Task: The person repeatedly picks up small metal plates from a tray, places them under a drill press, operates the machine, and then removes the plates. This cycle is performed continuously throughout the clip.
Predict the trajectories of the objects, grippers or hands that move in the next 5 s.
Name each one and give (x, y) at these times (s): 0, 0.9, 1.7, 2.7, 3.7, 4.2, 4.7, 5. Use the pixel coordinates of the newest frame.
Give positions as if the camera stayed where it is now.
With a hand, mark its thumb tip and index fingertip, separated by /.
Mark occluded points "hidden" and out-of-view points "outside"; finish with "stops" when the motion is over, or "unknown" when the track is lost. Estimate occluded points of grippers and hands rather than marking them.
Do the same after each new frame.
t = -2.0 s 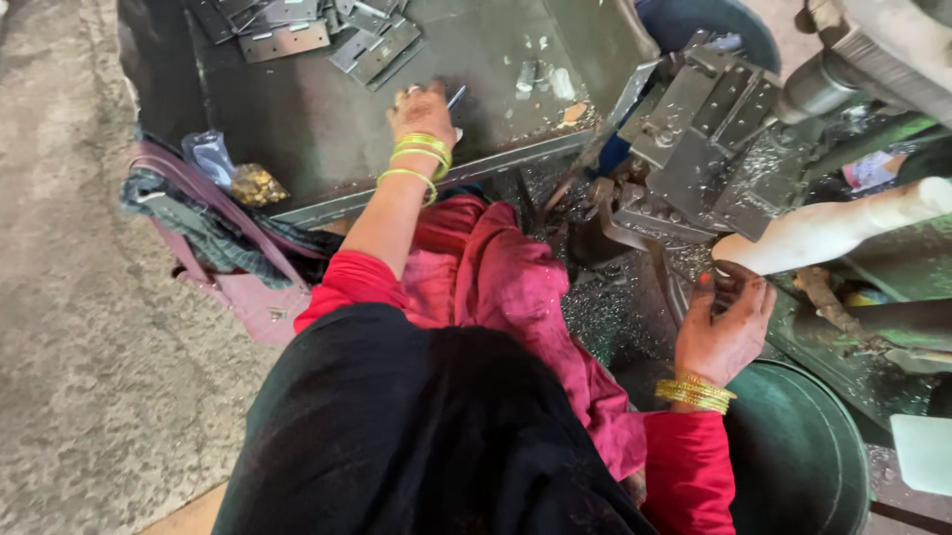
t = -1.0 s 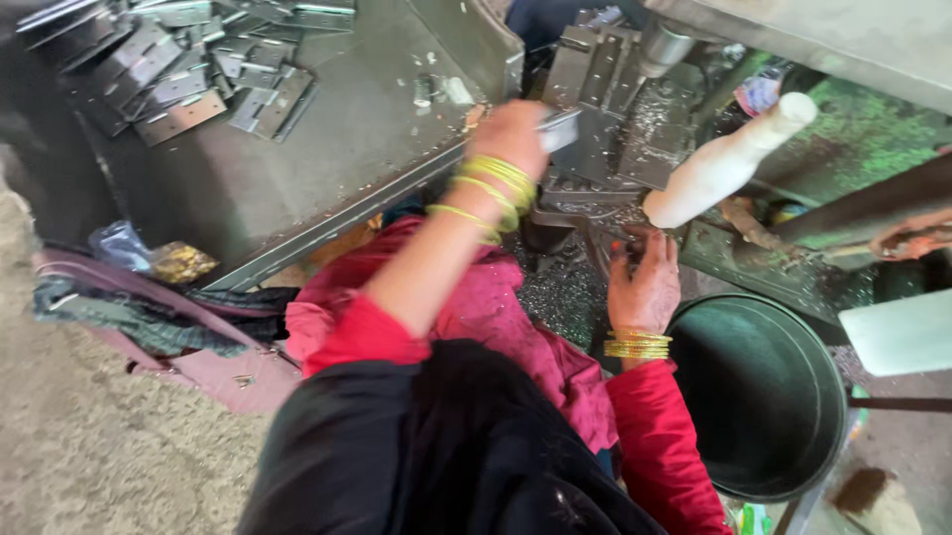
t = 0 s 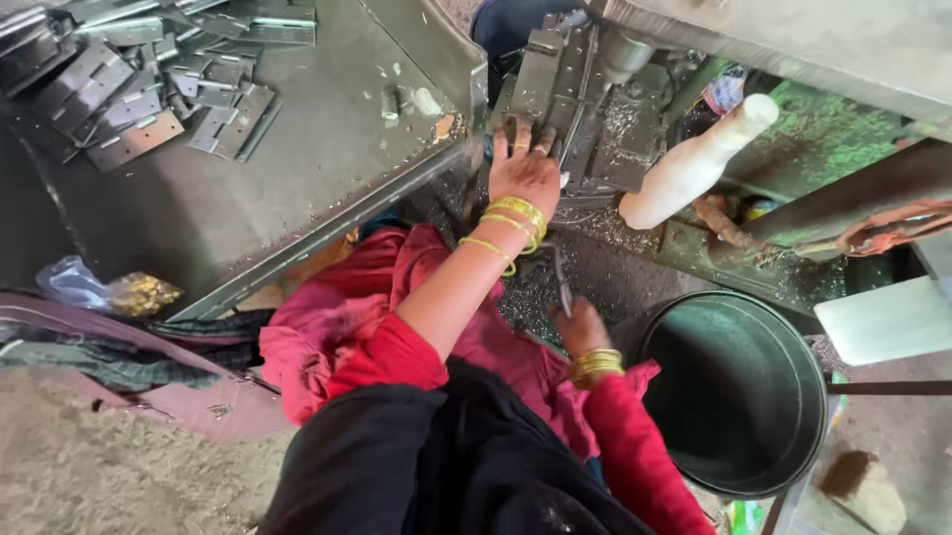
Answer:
steel hinge plate: (562, 125) (572, 102) (566, 144) (566, 128) (575, 94) (544, 65) hidden hidden
bent metal drill press lever: (562, 279) (563, 282) (594, 209) (572, 254) (565, 278) (558, 283) (574, 230) (578, 198)
left hand: (556, 169)/(547, 155) (564, 144)/(558, 132) (542, 199)/(542, 172) (562, 155)/(552, 140) (571, 143)/(561, 140) (568, 117)/(555, 108) (475, 173)/(474, 160) (263, 113)/(198, 94)
right hand: (550, 306)/(568, 309) (554, 304)/(569, 305) (591, 240)/(620, 211) (573, 281)/(595, 270) (562, 306)/(582, 304) (558, 308)/(578, 307) (617, 253)/(630, 236) (621, 211)/(634, 200)

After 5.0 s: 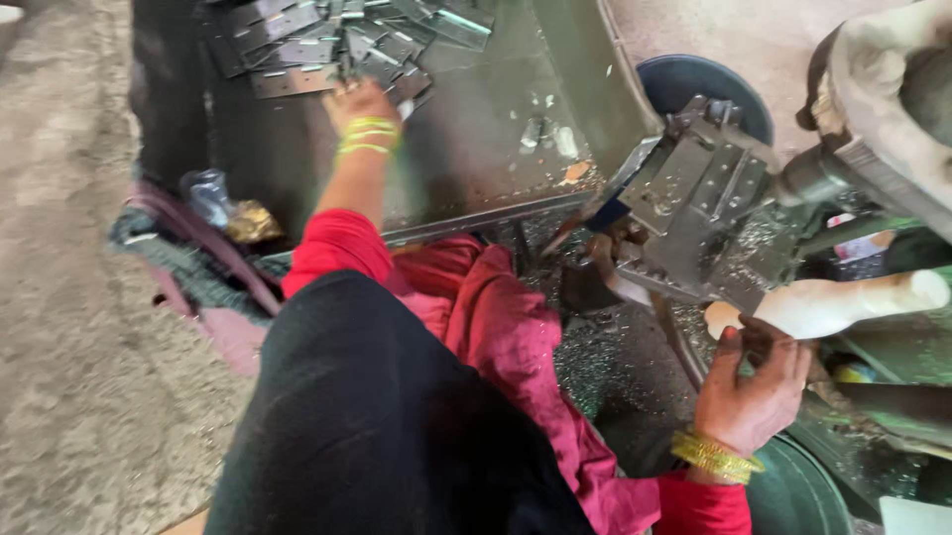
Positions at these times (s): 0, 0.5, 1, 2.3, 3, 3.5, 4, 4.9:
steel hinge plate: hidden (444, 141) (449, 146) (686, 218) (711, 207) (708, 196) (707, 172) (698, 213)
steel hinge plate: hidden (460, 157) (456, 197) stops
bent metal drill press lever: (687, 297) (673, 297) (680, 297) (616, 361) (620, 355) (606, 361) (607, 359) (676, 340)
left hand: (410, 96)/(363, 60) (446, 154)/(439, 164) (437, 138)/(430, 147) (664, 260)/(652, 255) (675, 235)/(666, 237) (683, 228)/(674, 225) (681, 213)/(683, 195) (710, 227)/(700, 213)
right hand: (730, 330)/(748, 324) (719, 328)/(735, 317) (704, 326)/(722, 319) (603, 374)/(620, 381) (609, 374)/(626, 387) (594, 381)/(615, 380) (593, 378)/(611, 381) (681, 344)/(700, 339)

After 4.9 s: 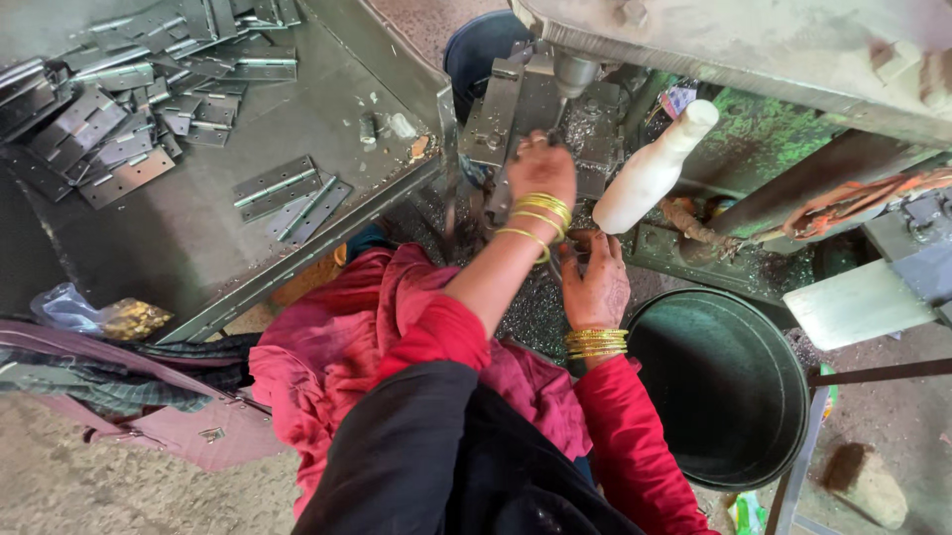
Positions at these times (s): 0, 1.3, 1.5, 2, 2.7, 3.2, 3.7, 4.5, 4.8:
steel hinge plate: (541, 137) (544, 123) (543, 116) (534, 119) (534, 101) (514, 89) hidden hidden hidden
bent metal drill press lever: (562, 247) (551, 288) (546, 295) (545, 292) (554, 283) (556, 277) (553, 284) (549, 223) (545, 219)
left hand: (555, 143)/(545, 136) (532, 165)/(528, 159) (536, 162)/(532, 157) (535, 161)/(527, 160) (527, 159)/(523, 149) (537, 114)/(522, 94) (523, 137)/(527, 122) (323, 216)/(280, 179) (320, 209)/(278, 181)
right hand: (567, 248)/(580, 237) (543, 315)/(563, 315) (542, 312)/(562, 312) (538, 315)/(556, 319) (547, 314)/(570, 312) (551, 303)/(573, 303) (547, 312)/(560, 310) (590, 232)/(601, 228) (585, 231)/(593, 224)

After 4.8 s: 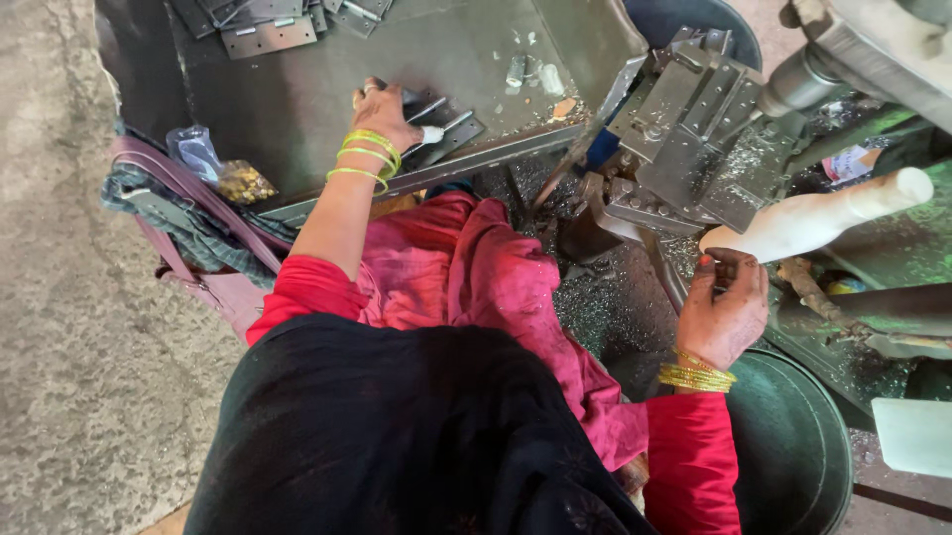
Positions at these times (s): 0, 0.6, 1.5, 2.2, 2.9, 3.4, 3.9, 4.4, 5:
steel hinge plate: (416, 113) (392, 123) (705, 125) (702, 127) (704, 127) (710, 111) (707, 118) (741, 121) (692, 146)
bent metal drill press lever: (665, 232) (666, 232) (646, 268) (610, 301) (623, 294) (628, 294) (632, 285) (682, 258) (621, 287)
left hand: (431, 135)/(400, 91) (391, 118)/(374, 96) (664, 218)/(646, 190) (663, 184)/(653, 171) (666, 172)/(662, 156) (660, 173)/(669, 146) (668, 174)/(665, 152) (716, 168)/(721, 162) (654, 186)/(650, 180)
right hand: (704, 260)/(716, 255) (701, 259)/(714, 256) (642, 288)/(668, 277) (599, 318)/(610, 321) (611, 321)/(629, 324) (611, 324)/(631, 328) (630, 306)/(663, 297) (677, 270)/(703, 255) (613, 312)/(637, 310)

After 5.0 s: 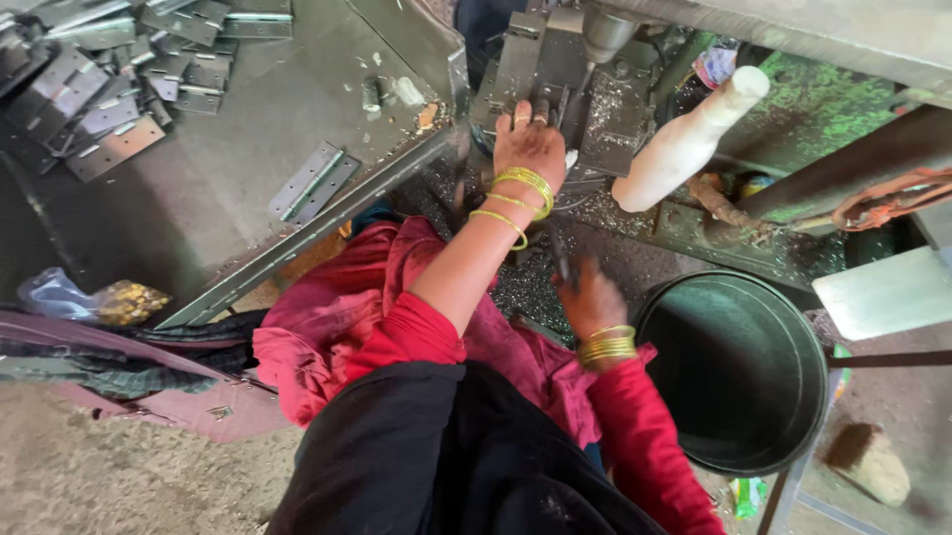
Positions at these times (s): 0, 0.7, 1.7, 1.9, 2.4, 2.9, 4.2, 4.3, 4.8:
steel hinge plate: (553, 107) (551, 92) (523, 56) hidden hidden hidden hidden hidden hidden
steel hinge plate: (314, 183) (314, 183) (314, 183) (314, 183) (329, 164) (497, 133) (547, 111) (546, 108) (557, 98)
bent metal drill press lever: (559, 256) (552, 272) (556, 269) (555, 242) (560, 195) (565, 205) (557, 270) (561, 268) (564, 261)
left hand: (546, 153)/(543, 148) (540, 148)/(532, 142) (546, 116)/(546, 103) (436, 159)/(428, 131) (329, 182)/(285, 155) (476, 132)/(470, 97) (549, 159)/(542, 131) (541, 157)/(537, 132) (540, 143)/(537, 114)
right hand: (560, 282)/(583, 272) (543, 301)/(560, 299) (547, 300)/(565, 301) (573, 267)/(603, 255) (594, 213)/(611, 195) (594, 219)/(610, 202) (552, 299)/(565, 303) (552, 298)/(564, 294) (559, 286)/(581, 286)

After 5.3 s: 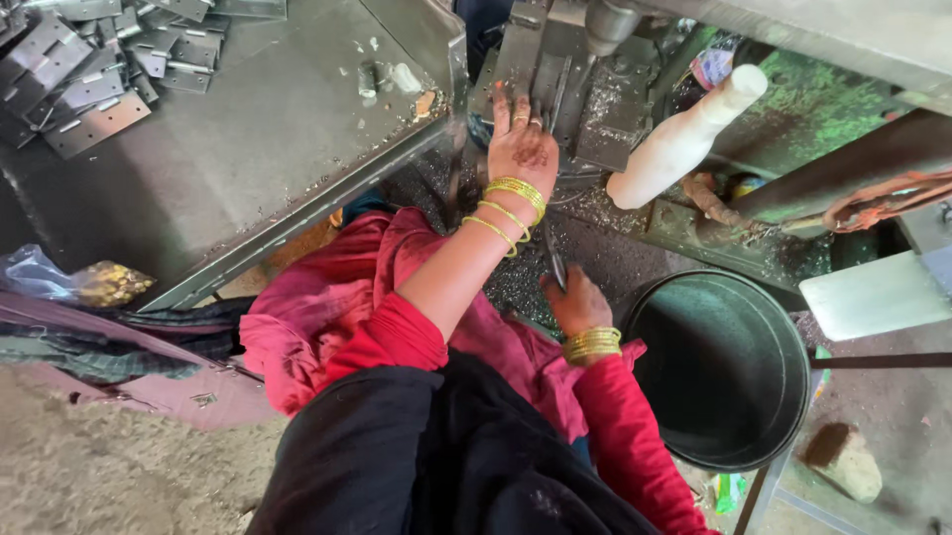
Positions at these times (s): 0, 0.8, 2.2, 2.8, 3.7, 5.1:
steel hinge plate: (556, 92) (558, 82) (557, 39) (581, 57) (549, 109) (561, 58)
bent metal drill press lever: (553, 253) (552, 259) (558, 242) (575, 199) (560, 225) (555, 254)
left hand: (532, 151)/(528, 148) (541, 138)/(534, 127) (556, 100)/(552, 82) (588, 113)/(591, 78) (562, 162)/(547, 119) (548, 120)/(542, 115)
right hand: (545, 284)/(563, 285) (545, 287)/(562, 287) (557, 264)/(585, 255) (582, 209)/(594, 193) (567, 242)/(580, 228) (555, 286)/(563, 286)

